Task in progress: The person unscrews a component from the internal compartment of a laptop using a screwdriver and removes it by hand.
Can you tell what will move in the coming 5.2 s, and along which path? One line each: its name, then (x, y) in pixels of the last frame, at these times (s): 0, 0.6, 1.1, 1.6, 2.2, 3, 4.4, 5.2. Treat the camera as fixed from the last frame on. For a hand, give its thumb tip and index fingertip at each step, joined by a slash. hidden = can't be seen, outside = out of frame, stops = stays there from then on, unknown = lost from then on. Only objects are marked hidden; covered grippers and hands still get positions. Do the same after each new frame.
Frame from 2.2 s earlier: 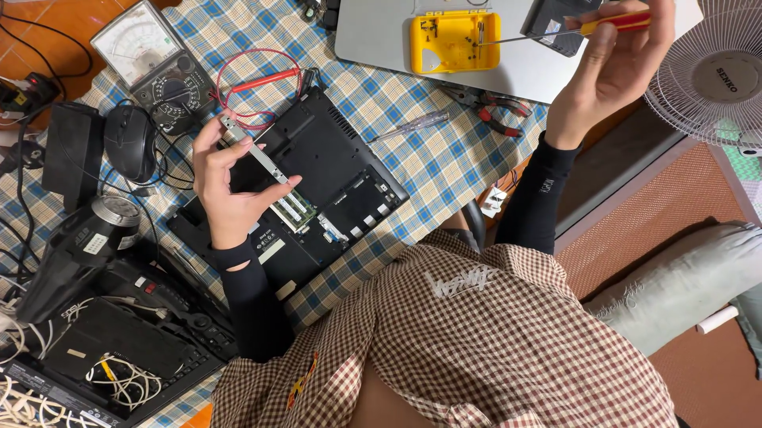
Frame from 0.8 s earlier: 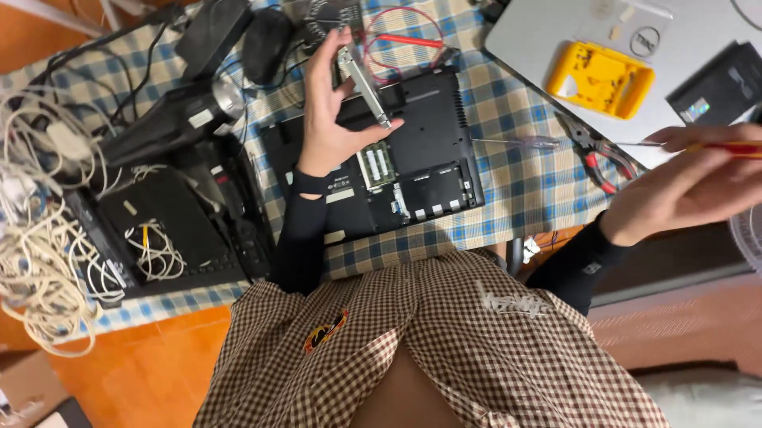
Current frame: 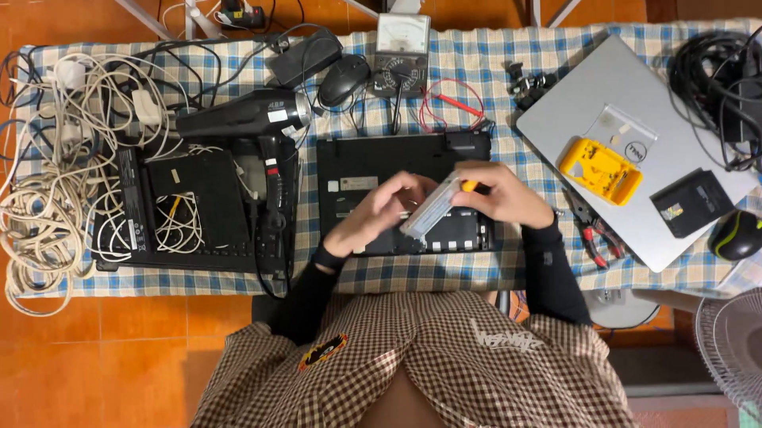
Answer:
yellow and red screwdriver: (469, 185) (477, 133) (597, 112) (592, 59) (534, 70) (503, 72) outside outside
hard drive in metal caddy: (433, 206) (421, 179) (423, 146) (427, 113) (422, 126) (422, 128) (417, 134) (411, 137)
left hand: (392, 215)/(416, 200) (434, 229)/(429, 135) (443, 189)/(406, 104) (446, 153)/(414, 72) (439, 158)/(430, 118) (437, 164)/(429, 119) (427, 166)/(429, 114) (418, 170)/(423, 116)
right hand: (449, 202)/(453, 193) (463, 157)/(453, 120) (596, 112)/(628, 83) (618, 48)/(642, 30) (554, 73)/(580, 52) (517, 78)/(541, 46) (761, 222)/outside outside

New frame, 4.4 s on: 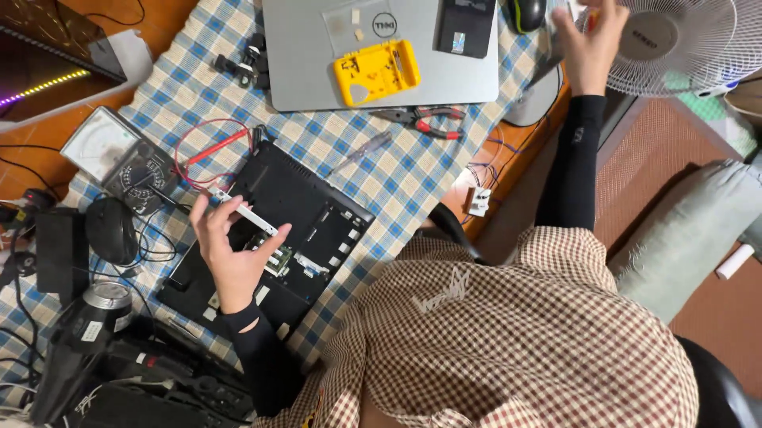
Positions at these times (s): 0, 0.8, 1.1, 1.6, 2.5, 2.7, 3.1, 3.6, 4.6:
yellow and red screwdriver: (591, 17) (587, 12) (601, 31) (529, 42) (183, 95) (171, 108) (184, 99) (151, 122) (140, 137)
hard drive in metal caddy: (248, 215) (246, 221) (245, 217) (240, 215) (224, 184) (217, 184) (231, 177) (215, 177) (217, 176)
left hand: (285, 223)/(235, 196) (283, 232)/(235, 201) (284, 232)/(235, 202) (283, 227)/(226, 201) (269, 191)/(168, 170) (261, 190)/(165, 167) (271, 196)/(181, 157) (256, 188)/(214, 172) (261, 190)/(216, 170)
right hand: (557, 8)/(577, 3) outside outside unknown

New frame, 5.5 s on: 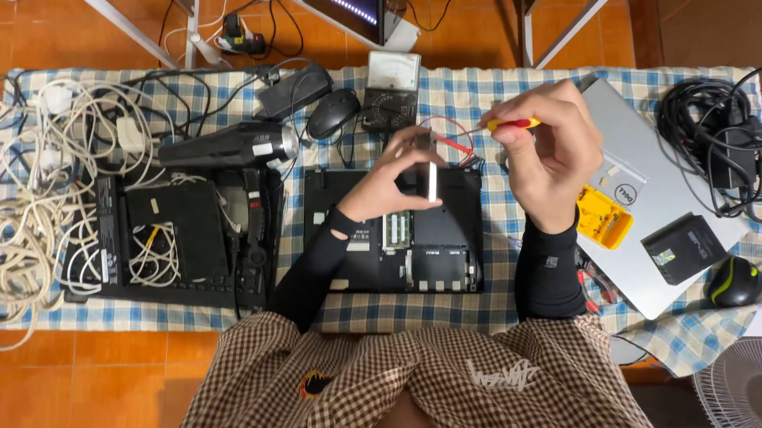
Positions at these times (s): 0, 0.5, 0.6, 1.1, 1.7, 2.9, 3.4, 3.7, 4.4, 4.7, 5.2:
yellow and red screwdriver: (494, 126) (496, 127) (495, 124) (500, 112) (506, 101) (483, 119) (485, 116) stops
right hand: (499, 127)/(509, 112) (487, 127)/(505, 103) (494, 122)/(511, 104) (521, 100)/(531, 91) (535, 96)/(544, 75) (490, 117)/(505, 76) (494, 110)/(508, 73) (487, 108)/(505, 74) (497, 105)/(516, 58) (485, 103)/(508, 71) (489, 109)/(507, 76)

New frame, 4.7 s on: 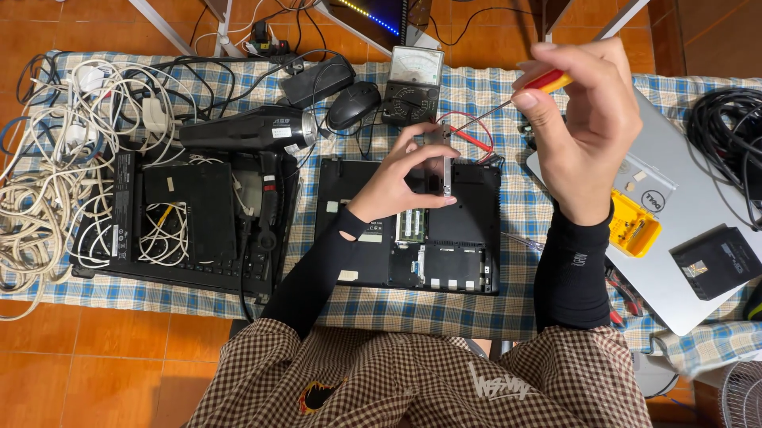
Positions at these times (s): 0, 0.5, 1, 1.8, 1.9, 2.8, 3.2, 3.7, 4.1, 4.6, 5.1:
right hand: (515, 88)/(542, 54) (520, 93)/(543, 57) (519, 91)/(547, 54) (533, 84)/(562, 34) (526, 88)/(558, 36) (536, 80)/(563, 35) (536, 80)/(562, 32) (536, 80)/(561, 35) (532, 81)/(557, 42) (533, 80)/(558, 40) (516, 85)/(543, 47)

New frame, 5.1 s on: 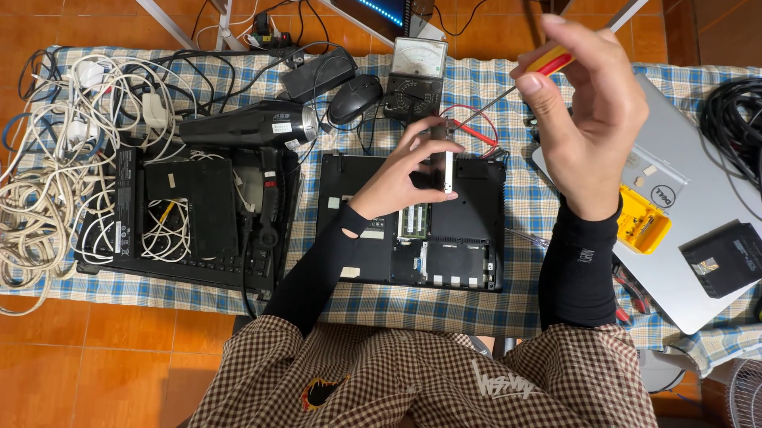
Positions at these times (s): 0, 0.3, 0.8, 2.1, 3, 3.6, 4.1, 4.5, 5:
yellow and red screwdriver: (519, 83) (516, 84) (511, 87) (508, 92) (506, 88) stops
right hand: (522, 76)/(551, 35) (522, 81)/(547, 31) (508, 90)/(538, 39) (509, 85)/(530, 44) (509, 78)/(529, 30) (508, 84)/(526, 39) (500, 81)/(524, 38) (503, 80)/(525, 32) (495, 82)/(517, 39)

